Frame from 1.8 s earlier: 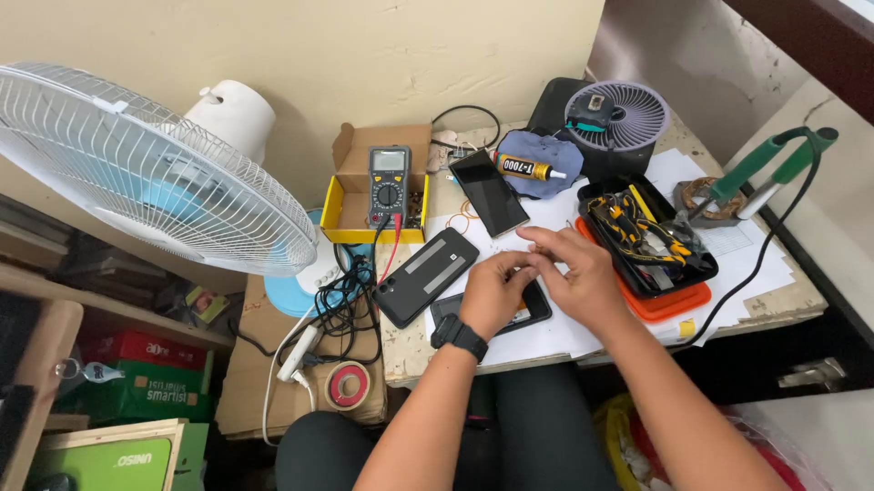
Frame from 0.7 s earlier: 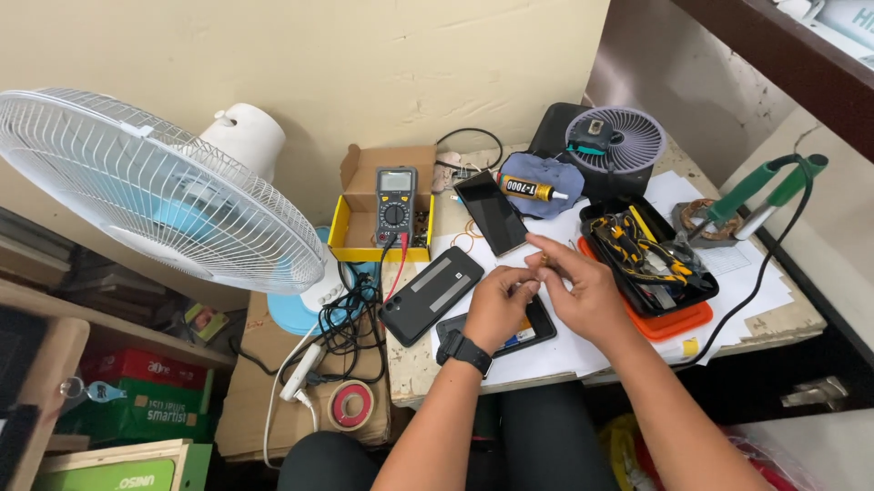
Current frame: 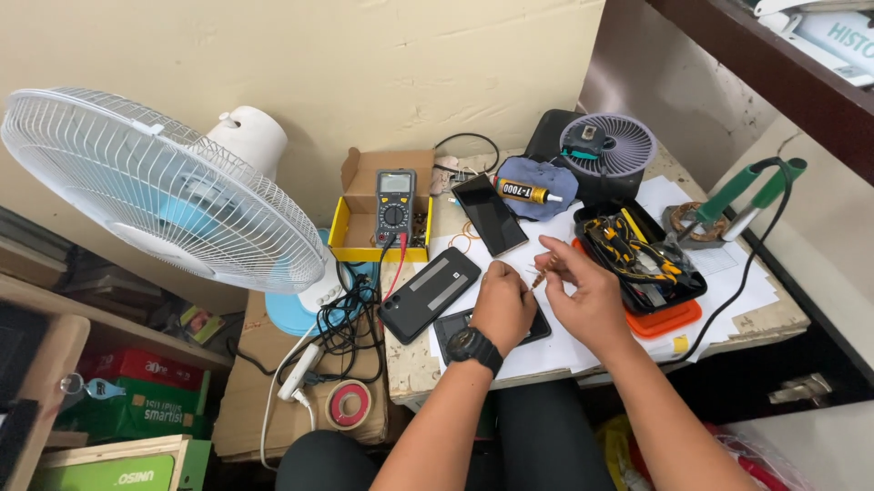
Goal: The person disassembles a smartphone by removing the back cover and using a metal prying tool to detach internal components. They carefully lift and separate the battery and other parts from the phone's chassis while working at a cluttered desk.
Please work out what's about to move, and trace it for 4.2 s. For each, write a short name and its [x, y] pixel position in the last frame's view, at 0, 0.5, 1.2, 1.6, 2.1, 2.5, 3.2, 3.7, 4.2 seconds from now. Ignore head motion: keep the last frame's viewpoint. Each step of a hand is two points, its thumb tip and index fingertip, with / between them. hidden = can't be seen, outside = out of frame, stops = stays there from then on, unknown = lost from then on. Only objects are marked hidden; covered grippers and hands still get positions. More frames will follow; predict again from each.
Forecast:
black smartphone body with exposed internals: [492, 331] [492, 331] [492, 331] [492, 331] [487, 328] [486, 329] [501, 317] [473, 289] [489, 303]
gold precision screwdriver: [542, 277] [577, 295] [557, 297] [556, 298] [559, 301] [559, 301] [559, 301] [559, 301] hidden
left hand: [526, 291]/[520, 295] [522, 294]/[514, 290] [491, 275]/[485, 265] [489, 269]/[485, 261] [450, 348]/[453, 321] [457, 367]/[439, 321] [461, 360]/[442, 320] [471, 318]/[471, 285] [507, 332]/[465, 277]
right hand: [552, 273]/[542, 240] [578, 296]/[588, 274] [559, 302]/[555, 290] [559, 302]/[551, 293] [513, 346]/[501, 313] [502, 351]/[481, 300] [505, 341]/[508, 304] [487, 321]/[486, 297] [517, 312]/[511, 289]

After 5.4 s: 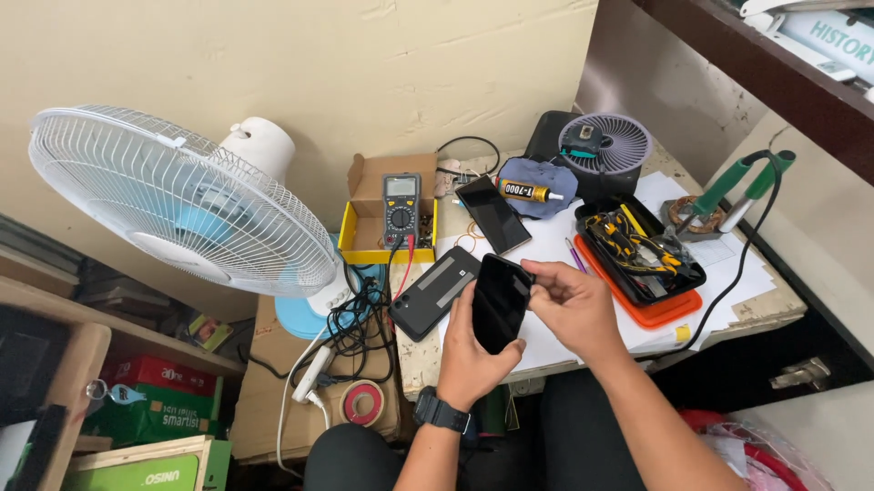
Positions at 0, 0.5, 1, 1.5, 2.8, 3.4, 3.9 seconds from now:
black smartphone body with exposed internals: [498, 306] [501, 291] [507, 287] [519, 297] [472, 287] [493, 301] [490, 297]
left hand: [517, 342]/[477, 280] [528, 312]/[486, 256] [527, 310]/[498, 256] [524, 329]/[522, 270] [491, 277]/[465, 272] [492, 284]/[487, 268] [524, 307]/[487, 263]
right hand: [533, 290]/[521, 267] [543, 293]/[530, 281] [546, 297]/[541, 285] [550, 297]/[543, 282] [523, 333]/[519, 328] [519, 308]/[524, 297] [518, 273]/[507, 241]

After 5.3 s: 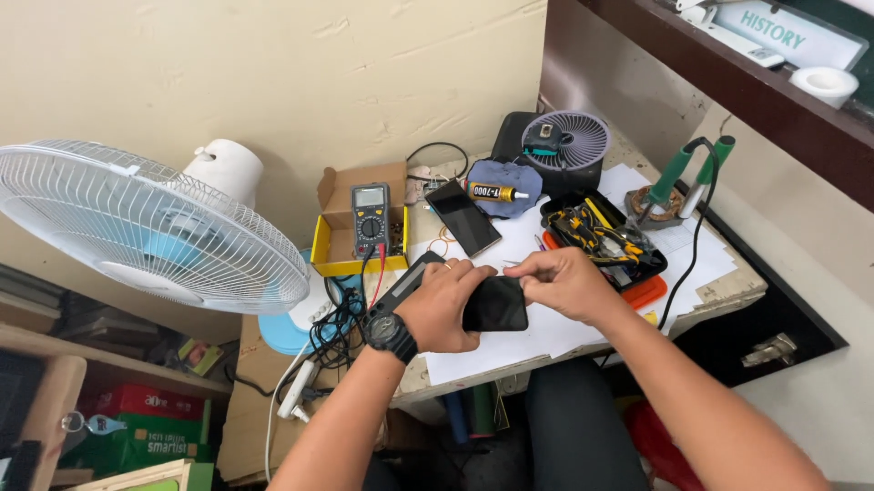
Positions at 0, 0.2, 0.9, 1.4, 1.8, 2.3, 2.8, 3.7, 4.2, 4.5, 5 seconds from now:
black smartphone body with exposed internals: [485, 303] [480, 295] [444, 287] [456, 279] [452, 281] [442, 310] [451, 322] stops
black plastic phone midframe: hidden hidden hidden [480, 277] [470, 276] [454, 301] [448, 311] [442, 304] [440, 298] [461, 283] [477, 276]
left hand: [471, 337]/[495, 273] [459, 315]/[493, 257] [459, 263]/[421, 258] [482, 269]/[442, 242] [473, 255]/[436, 246] [420, 290]/[444, 271] [416, 311]/[458, 291] [415, 309]/[456, 281] stops
right hand: [524, 283]/[507, 268] [527, 288]/[514, 272] [499, 328]/[495, 319] [506, 323]/[506, 316] [502, 320]/[492, 296] [503, 327]/[482, 299] [470, 367]/[470, 322] [484, 340]/[487, 298] [488, 334]/[483, 300] [511, 321]/[496, 297] [537, 304]/[504, 297]

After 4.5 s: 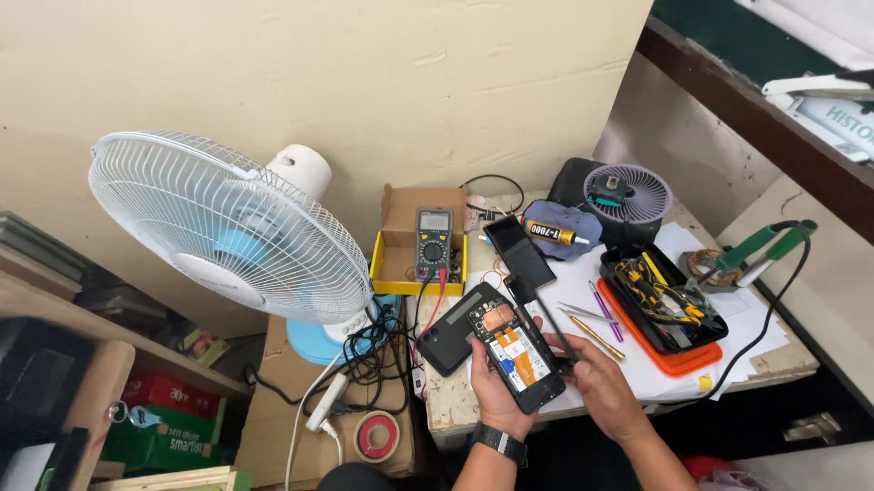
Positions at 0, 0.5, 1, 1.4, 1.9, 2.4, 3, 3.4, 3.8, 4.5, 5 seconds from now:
black smartphone body with exposed internals: [516, 355] [518, 357] [517, 357] [519, 359] [519, 358] [521, 358] [430, 370] [441, 375] [509, 376] [524, 368] [529, 369]
black plastic phone midframe: [545, 323] [555, 320] [556, 317] [557, 315] [566, 307] [570, 256] [482, 319] [472, 324] stops
left hand: [474, 338]/[520, 314] [476, 338]/[523, 315] [476, 339]/[522, 315] [476, 340]/[524, 317] [476, 341]/[514, 314] [480, 337]/[517, 313] [383, 355]/[426, 320] [396, 358]/[441, 326] [465, 354]/[503, 346] [516, 385]/[472, 342] [517, 395]/[478, 347]
right hand: [575, 364]/[556, 336] [599, 349]/[562, 337] [601, 341]/[575, 331] [602, 337]/[578, 324] [609, 332]/[586, 321] [607, 285]/[593, 271] [477, 359]/[484, 349] [476, 357]/[469, 352] [569, 362]/[557, 352] [568, 393]/[546, 332] [588, 364]/[566, 328]

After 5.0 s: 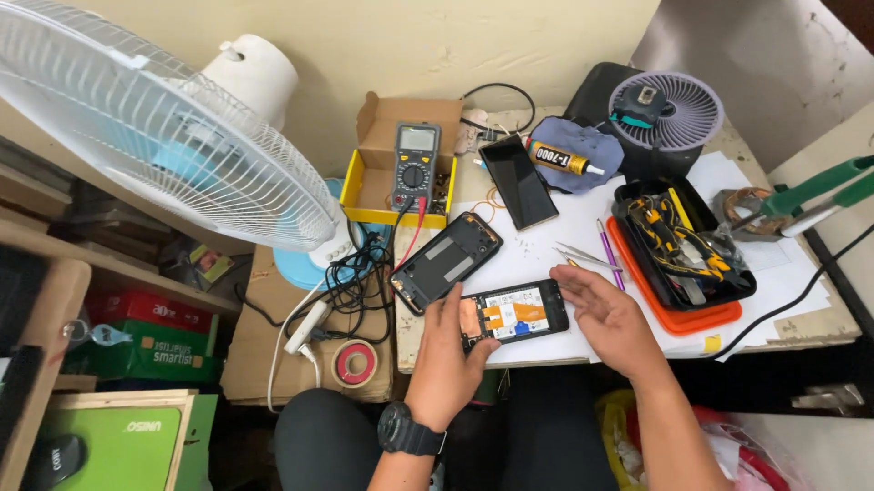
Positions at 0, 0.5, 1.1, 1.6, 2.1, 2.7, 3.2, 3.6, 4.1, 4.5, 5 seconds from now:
silver metal tweezers: [587, 256] [587, 256] [587, 256] [587, 256] [587, 256] [587, 256] [601, 286] [614, 315] [634, 321] [639, 325] [642, 336]
left hand: [493, 340]/[457, 286] [493, 342]/[463, 294] [497, 357]/[466, 301] [498, 359]/[466, 307] [543, 347]/[522, 294] [551, 339]/[532, 298] [551, 337]/[534, 296] [542, 338]/[535, 287] [543, 339]/[537, 287] [544, 339]/[536, 288] [575, 339]/[581, 340]
right hand: [578, 313]/[559, 271] [574, 301]/[566, 270] [581, 301]/[567, 270] [581, 299]/[566, 274] [580, 295]/[566, 274] [654, 298]/[638, 280] [604, 261]/[586, 249] [608, 320]/[603, 305] [632, 320]/[627, 313] [621, 330]/[627, 315] [618, 344]/[627, 327]

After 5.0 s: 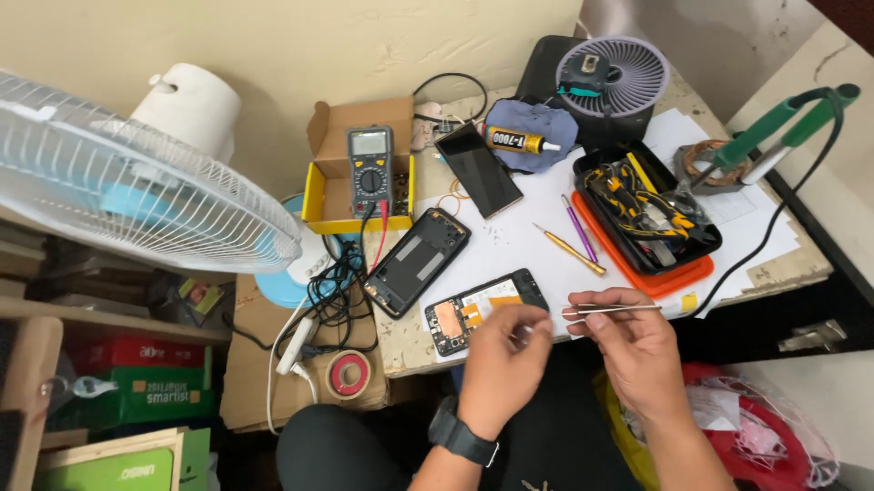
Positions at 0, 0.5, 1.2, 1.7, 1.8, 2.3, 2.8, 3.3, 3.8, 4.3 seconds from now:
silver metal tweezers: [613, 310] [599, 328] [591, 326] [615, 313] [607, 318] [585, 319] [568, 306] [569, 353] [574, 356] [579, 316]
left hand: [545, 323]/[552, 323] [543, 336]/[556, 340] [542, 346]/[545, 343] [510, 336]/[499, 356] [505, 333]/[489, 356] [519, 332]/[518, 284] [521, 331]/[525, 287] [527, 324]/[531, 289] [530, 328]/[525, 273] [529, 326]/[523, 274]
right hand: [592, 320]/[598, 302] [579, 338]/[576, 324] [575, 333]/[573, 324] [586, 320]/[595, 306] [575, 322]/[583, 309] [557, 321]/[558, 313] [552, 314]/[551, 309] [546, 336]/[545, 335] [546, 330]/[552, 335] [560, 316]/[553, 314]

